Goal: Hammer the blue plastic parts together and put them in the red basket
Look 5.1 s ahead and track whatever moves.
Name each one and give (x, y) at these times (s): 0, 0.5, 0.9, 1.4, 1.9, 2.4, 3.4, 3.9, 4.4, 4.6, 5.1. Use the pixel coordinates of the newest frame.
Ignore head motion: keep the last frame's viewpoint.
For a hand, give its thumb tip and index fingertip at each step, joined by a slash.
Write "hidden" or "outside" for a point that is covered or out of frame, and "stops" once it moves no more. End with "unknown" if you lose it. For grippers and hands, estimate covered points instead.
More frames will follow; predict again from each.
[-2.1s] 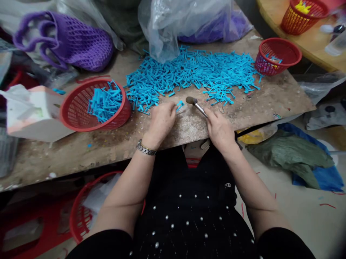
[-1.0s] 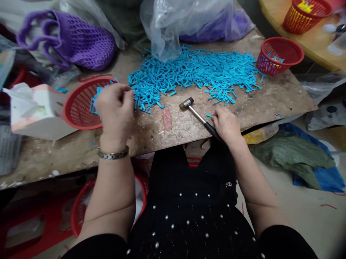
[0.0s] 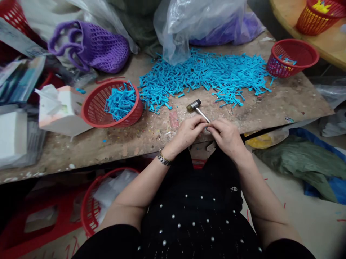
small blue plastic part: hidden hidden hidden (186, 90) (187, 92) (206, 116) (209, 121) (210, 123) (210, 124) stops
left hand: (208, 124)/(207, 129) (182, 95)/(187, 97) (182, 91)/(184, 94) (182, 89)/(186, 90) (182, 94)/(188, 86) (203, 119)/(209, 114) (213, 122)/(208, 123) (214, 123)/(209, 125) (213, 124)/(210, 128) stops
right hand: (209, 127)/(206, 131) (214, 126)/(209, 127) (214, 127)/(210, 129) (213, 125)/(210, 127) (213, 124)/(209, 124) (213, 122)/(209, 118) (218, 125)/(213, 120) (218, 126)/(212, 121) (218, 128)/(211, 125) (218, 128)/(211, 125) (219, 128)/(213, 127)

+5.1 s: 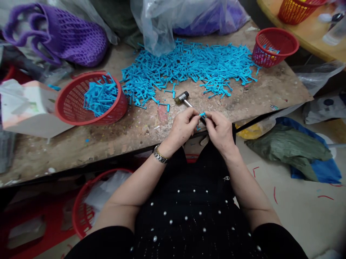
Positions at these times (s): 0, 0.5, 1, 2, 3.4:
small mallet with black grip: (196, 112) (196, 112) (198, 115) (207, 112) (210, 110)
small blue plastic part: (203, 115) (202, 112) (189, 112) (190, 102) (190, 104)
small blue plastic part: (201, 115) (196, 114) (185, 107) (188, 99) (189, 101)
left hand: (201, 117)/(200, 120) (201, 118)/(197, 123) (182, 111)/(180, 118) (185, 101)/(184, 106) (184, 103)/(185, 107)
right hand: (208, 119)/(201, 118) (206, 117)/(202, 111) (203, 121)/(202, 118) (212, 120)/(205, 111) (214, 120)/(210, 108)

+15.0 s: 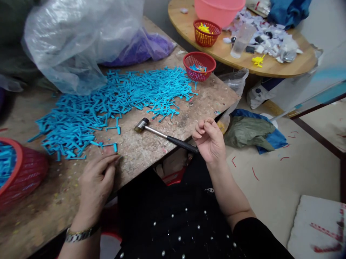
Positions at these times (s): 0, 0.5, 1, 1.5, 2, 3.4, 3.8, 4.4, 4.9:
left hand: (115, 161)/(121, 158) (116, 161)/(121, 159) (117, 160)/(122, 159) (117, 160)/(122, 158) (116, 160)/(122, 158) (119, 151)/(117, 144) (117, 150)/(117, 149) (112, 149)/(116, 151) (113, 148)/(118, 142)
right hand: (204, 124)/(208, 123) (204, 122)/(206, 127) (213, 121)/(212, 119) (209, 124)/(212, 124) (218, 115)/(221, 118) unknown

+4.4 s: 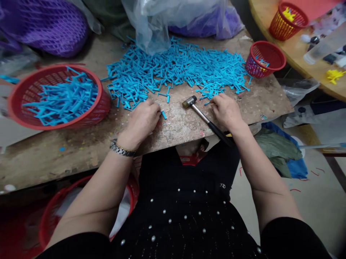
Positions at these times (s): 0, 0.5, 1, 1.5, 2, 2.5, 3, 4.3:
small blue plastic part: (163, 114) (165, 108) (172, 113) (180, 117) (183, 118) (185, 119) (186, 120) (187, 124)
small blue plastic part: (208, 104) (209, 102) (181, 114) (183, 114) (189, 116) (191, 117) (190, 119) (190, 124)
left hand: (158, 112)/(159, 116) (161, 113)/(165, 109) (168, 115)/(174, 109) (184, 121)/(184, 120) (186, 120)/(182, 118) (186, 121)/(185, 122) (186, 123)/(186, 124) (185, 125)/(187, 129)
right hand: (214, 104)/(209, 105) (212, 101)/(209, 104) (184, 118)/(181, 117) (184, 118)/(182, 119) (192, 121)/(188, 117) (193, 123)/(188, 119) (193, 124)/(187, 120) (193, 128)/(187, 126)

